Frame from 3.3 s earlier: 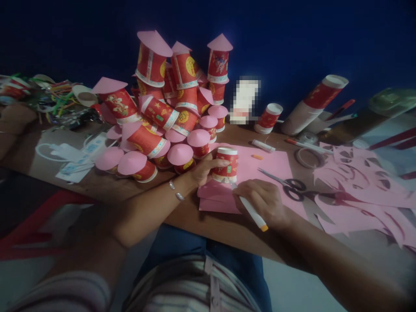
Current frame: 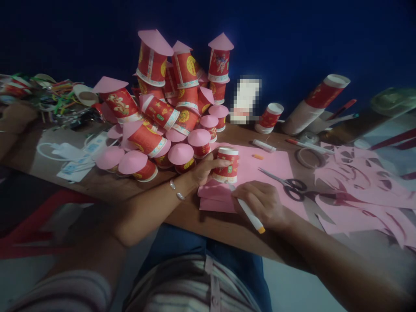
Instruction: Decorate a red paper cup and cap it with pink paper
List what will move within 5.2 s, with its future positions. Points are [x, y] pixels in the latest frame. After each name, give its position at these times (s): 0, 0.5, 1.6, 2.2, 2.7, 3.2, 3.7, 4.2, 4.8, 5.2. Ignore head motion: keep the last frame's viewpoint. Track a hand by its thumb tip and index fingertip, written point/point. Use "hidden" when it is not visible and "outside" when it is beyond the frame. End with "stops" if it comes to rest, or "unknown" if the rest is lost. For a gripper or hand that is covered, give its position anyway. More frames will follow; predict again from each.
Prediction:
white pen-shaped tool with orange end: [250, 214] [249, 214] [247, 215] [246, 214] [243, 215] [249, 206] [254, 211] [257, 209] [255, 208] [255, 206]
left hand: [230, 162]/[233, 153] [229, 160]/[233, 150] [227, 158]/[235, 151] [225, 157]/[234, 146] [229, 160]/[232, 152] [220, 154]/[233, 146] [222, 157]/[233, 142] [224, 160]/[234, 142] stops
right hand: [235, 197]/[233, 198] [235, 197]/[233, 199] [234, 201]/[229, 199] [234, 200]/[230, 197] [229, 205]/[226, 202] [235, 203]/[231, 186] [238, 196]/[236, 193] [240, 190]/[237, 192] stops

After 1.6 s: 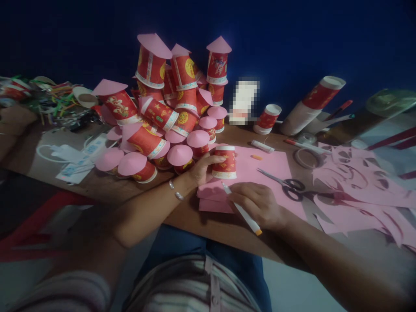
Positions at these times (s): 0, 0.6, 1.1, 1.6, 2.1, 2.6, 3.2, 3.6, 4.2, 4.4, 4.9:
white pen-shaped tool with orange end: [245, 215] [245, 214] [241, 216] [248, 206] [253, 211] [255, 209] [254, 208] [253, 206] [252, 208] stops
left hand: [226, 159]/[233, 152] [224, 158]/[232, 147] [227, 161]/[231, 153] [218, 155]/[231, 147] [221, 158]/[231, 143] stops
right hand: [233, 201]/[228, 199] [233, 200]/[229, 198] [227, 205]/[225, 202] [233, 203]/[229, 187] [237, 197]/[234, 194] [238, 191]/[236, 192] [237, 193]/[235, 192] [239, 192]/[235, 189] [238, 194]/[234, 192] [238, 193]/[234, 194] [237, 195]/[235, 198]

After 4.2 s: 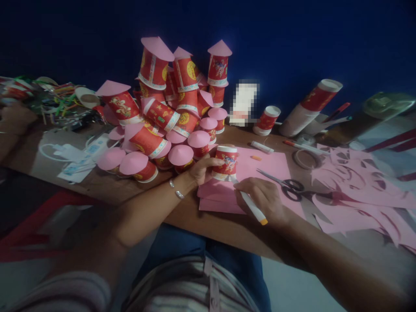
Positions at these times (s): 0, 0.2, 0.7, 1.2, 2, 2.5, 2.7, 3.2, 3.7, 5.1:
white pen-shaped tool with orange end: [252, 206] [253, 207] [252, 209] [252, 209] [253, 211] [254, 213] [250, 219] [251, 170] [245, 167] [243, 164]
right hand: [238, 193]/[234, 191] [238, 192]/[234, 193] [237, 194]/[235, 197] [237, 193]/[234, 195] [236, 194]/[234, 195] [238, 195]/[234, 197] [235, 201]/[231, 201] [246, 174]/[242, 159] [234, 180]/[235, 158] [228, 178]/[236, 152]

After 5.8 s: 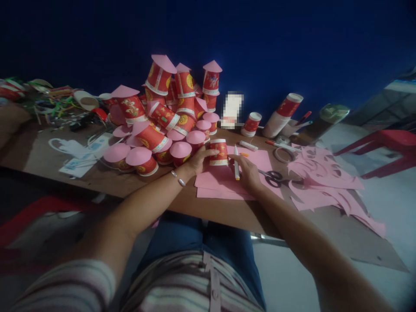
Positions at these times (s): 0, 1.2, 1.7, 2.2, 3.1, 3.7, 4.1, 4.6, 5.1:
red paper cup: [218, 153] [218, 152] [220, 152] [219, 152] [220, 157] [222, 157] [225, 167] stops
white pen-shaped tool with orange end: [236, 163] [242, 172] [247, 172] [250, 160] [245, 161] [248, 159] [254, 155] [240, 143] [245, 138]
small orange cap: [244, 154] [244, 154] [244, 154] hidden hidden hidden hidden hidden [222, 149]
left hand: [220, 153]/[224, 145] [222, 152]/[223, 146] [224, 152]/[223, 146] [222, 152]/[223, 146] [222, 157]/[225, 149] [223, 161]/[227, 147] [219, 145]/[229, 151] [229, 156]/[228, 152] [224, 148]/[225, 149]
right hand: [234, 165]/[228, 157] [232, 172]/[232, 172] [232, 173]/[230, 172] [244, 162]/[235, 156] [241, 164]/[234, 156] [235, 162]/[235, 154] [239, 153]/[239, 150] [226, 148]/[228, 144] [241, 142]/[234, 148]

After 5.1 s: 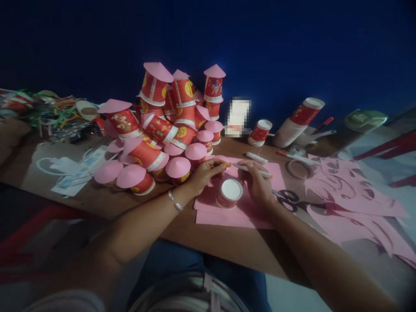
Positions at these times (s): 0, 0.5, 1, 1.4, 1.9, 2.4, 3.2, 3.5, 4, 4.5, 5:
white pen-shaped tool with orange end: [254, 171] [255, 175] [254, 174] [253, 173] [270, 173] [263, 169] stops
small orange cap: [226, 164] [226, 165] [231, 168] [236, 166] [242, 164] [249, 161] stops
white glue tube: [256, 158] [256, 158] [256, 158] [256, 158] [256, 158] [258, 158] [237, 168] [247, 163] [235, 169] [233, 170] [232, 168]
left hand: [228, 167]/[229, 166] [229, 169]/[228, 168] [231, 170]/[228, 170] [228, 168]/[226, 169] [224, 170]/[230, 166] [234, 207]/[236, 176] [228, 170]/[226, 169] [226, 175]/[223, 177] [231, 174]/[229, 167] [231, 173]/[229, 169] [229, 170]/[227, 165]
right hand: [248, 161]/[239, 166] [248, 162]/[244, 173] [246, 160]/[241, 163] [247, 160]/[247, 166] [266, 165]/[266, 167] [262, 161]/[261, 156] [241, 169]/[237, 167] [250, 165]/[250, 162] [238, 176]/[240, 168] [242, 167]/[242, 176] [240, 168]/[239, 173]

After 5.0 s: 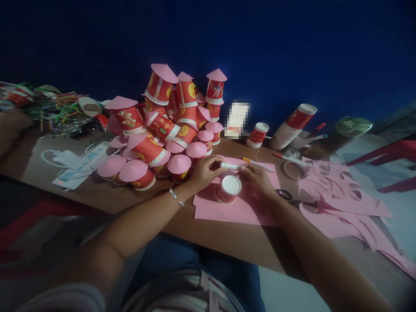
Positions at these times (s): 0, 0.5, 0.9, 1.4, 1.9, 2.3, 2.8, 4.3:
red paper cup: [229, 189] [229, 189] [229, 189] [228, 180] [225, 174] stops
white glue tube: [230, 166] [232, 167] [245, 159] [258, 163] [257, 163] [257, 166] stops
left hand: [228, 167]/[226, 163] [230, 169]/[227, 167] [226, 167]/[224, 155] [237, 193]/[233, 175] [234, 187]/[229, 167] [233, 188]/[230, 169] [233, 188]/[229, 171] [232, 186]/[230, 168]
right hand: [239, 166]/[237, 172] [240, 165]/[239, 174] [250, 161]/[251, 164] [267, 154]/[260, 157] [245, 169]/[254, 155] [241, 172]/[244, 169] stops

